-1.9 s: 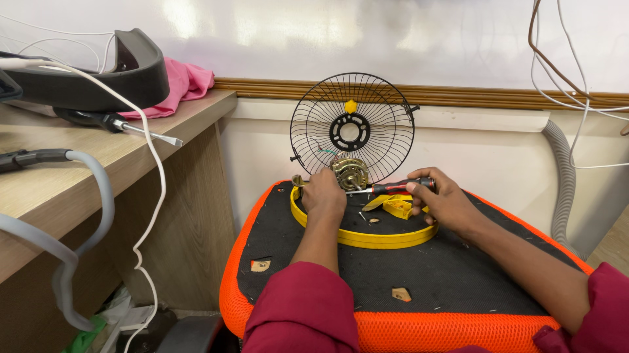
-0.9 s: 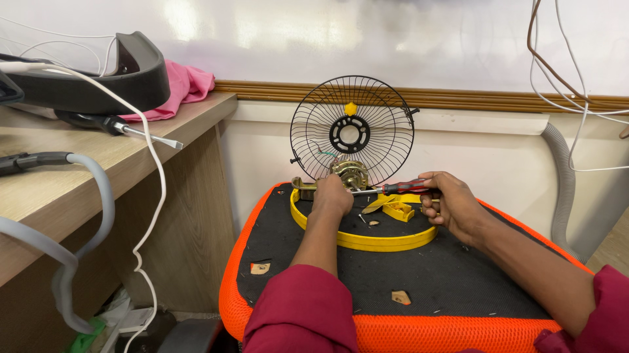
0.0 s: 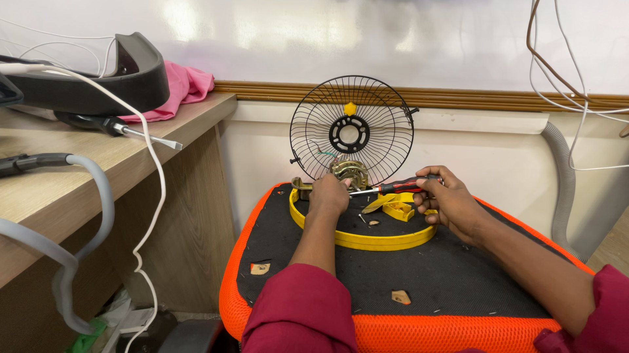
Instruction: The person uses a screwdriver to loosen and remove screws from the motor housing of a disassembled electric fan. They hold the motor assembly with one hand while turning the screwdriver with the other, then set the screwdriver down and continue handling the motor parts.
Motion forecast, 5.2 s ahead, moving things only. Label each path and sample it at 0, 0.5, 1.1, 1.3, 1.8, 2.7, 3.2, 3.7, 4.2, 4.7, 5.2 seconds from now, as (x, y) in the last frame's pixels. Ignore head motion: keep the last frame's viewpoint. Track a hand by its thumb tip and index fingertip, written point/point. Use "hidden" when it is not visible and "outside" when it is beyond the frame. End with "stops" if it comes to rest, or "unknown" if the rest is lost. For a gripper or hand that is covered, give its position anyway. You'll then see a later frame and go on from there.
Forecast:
left hand: (350, 180)/(341, 189) (348, 182)/(338, 190) (340, 174)/(334, 185) (338, 170)/(333, 180) (339, 170)/(333, 181) (341, 172)/(336, 183) (340, 172)/(335, 180) (342, 173)/(337, 183) stops

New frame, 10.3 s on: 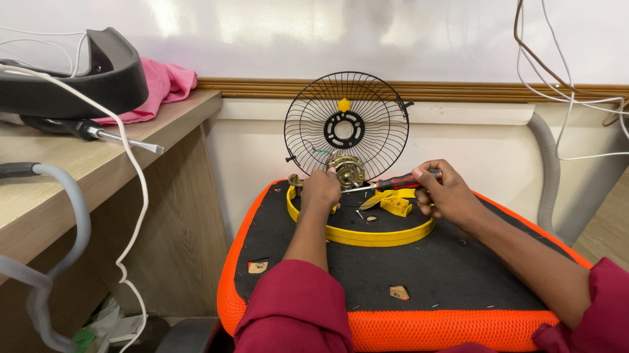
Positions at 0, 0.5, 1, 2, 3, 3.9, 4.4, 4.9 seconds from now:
red and black screwdriver: (391, 183) (392, 180) (391, 180) (394, 179) (421, 156) (391, 177) (391, 183) (405, 167)
yellow plastic block with holes: (334, 206) (336, 206) (336, 207) (336, 205) (341, 185) (339, 178) (338, 186) (342, 185)
left hand: (332, 169)/(333, 187) (335, 169)/(334, 187) (334, 169)/(335, 189) (334, 169)/(335, 187) (332, 155)/(345, 170) (305, 141)/(345, 161) (311, 144)/(344, 174) (314, 145)/(349, 169)
right hand: (414, 169)/(417, 175) (412, 171)/(419, 169) (413, 178)/(420, 166) (417, 165)/(419, 171) (450, 168)/(438, 173) (432, 167)/(417, 175) (423, 167)/(418, 176) (449, 155)/(444, 162)

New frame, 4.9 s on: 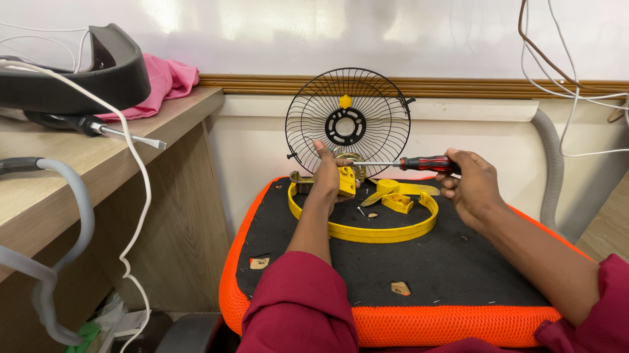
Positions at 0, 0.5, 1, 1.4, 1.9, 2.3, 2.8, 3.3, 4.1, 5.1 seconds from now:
red and black screwdriver: (408, 164) (405, 169) (398, 171) (402, 173) (405, 170) (402, 172) (399, 171) (399, 172) (399, 173) (397, 179)
yellow plastic block with holes: (345, 181) (348, 189) (347, 193) (350, 198) hidden hidden hidden hidden hidden hidden
left hand: (317, 141)/(352, 165) (326, 142)/(359, 172) (330, 144)/(355, 177) (349, 146)/(347, 177) (358, 163)/(349, 182) (355, 157)/(348, 178) (351, 153)/(343, 176) stops
right hand: (452, 151)/(447, 159) (444, 150)/(439, 156) (425, 163)/(426, 159) (431, 161)/(434, 162) (432, 157)/(442, 150) (428, 161)/(431, 157) (425, 165)/(427, 160) (423, 165)/(425, 162) (426, 165)/(424, 163) (428, 161)/(422, 173)

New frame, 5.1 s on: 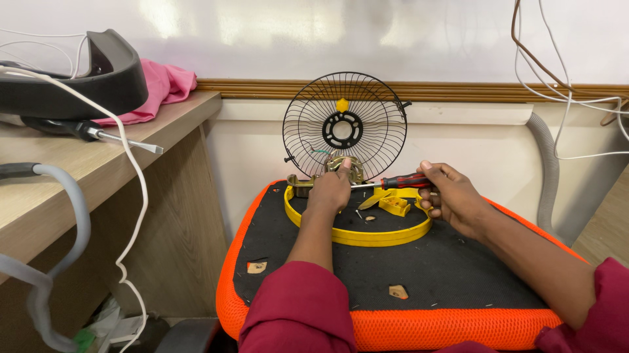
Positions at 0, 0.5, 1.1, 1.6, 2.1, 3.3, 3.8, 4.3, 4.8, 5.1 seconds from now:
left hand: (346, 159)/(337, 179) (343, 158)/(334, 179) (343, 159)/(332, 180) (345, 158)/(330, 177) (347, 159)/(334, 179) (344, 161)/(335, 181) (340, 159)/(331, 182) (339, 159)/(331, 180) (335, 157)/(330, 180) (327, 152)/(325, 176)
right hand: (424, 165)/(418, 176) (412, 174)/(420, 174) (412, 173)/(414, 168) (411, 181)/(419, 166) (420, 165)/(416, 173) (413, 169)/(411, 174) (412, 180)/(407, 178) (411, 179)/(408, 178) (408, 183)/(406, 183) (403, 189)/(406, 183)

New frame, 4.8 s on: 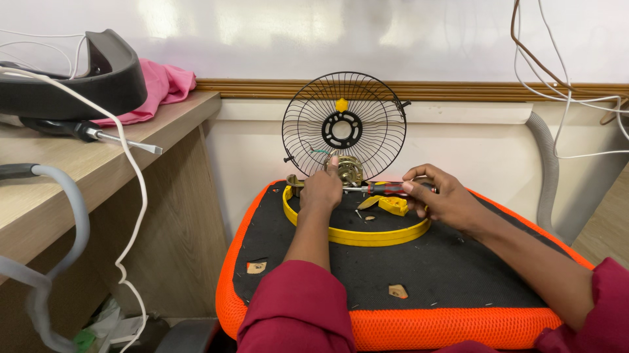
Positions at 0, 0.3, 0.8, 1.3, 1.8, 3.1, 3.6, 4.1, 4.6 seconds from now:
red and black screwdriver: (387, 188) (385, 186) (394, 185) (383, 212) (378, 219) stops
yellow plastic block with holes: hidden hidden (333, 184) (346, 193) (347, 191) (346, 190) (347, 192) (345, 188) (355, 185)
small silver screw: (358, 213) (358, 213) (358, 213) (358, 213) hidden hidden hidden (372, 186) (369, 193)
left hand: (334, 157)/(329, 181) (326, 153)/(325, 176) (316, 147)/(326, 168) (333, 155)/(343, 174) (330, 160)/(344, 171) (328, 160)/(346, 173) (329, 161)/(347, 174) (346, 173)/(345, 167) (363, 181)/(359, 167)
right hand: (406, 184)/(405, 183) (402, 190)/(405, 184) (415, 172)/(419, 174) (391, 203)/(397, 203) (363, 221)/(351, 213) (367, 209)/(370, 211) (366, 221)/(368, 217) (379, 189)/(379, 186) (374, 196)/(372, 194)

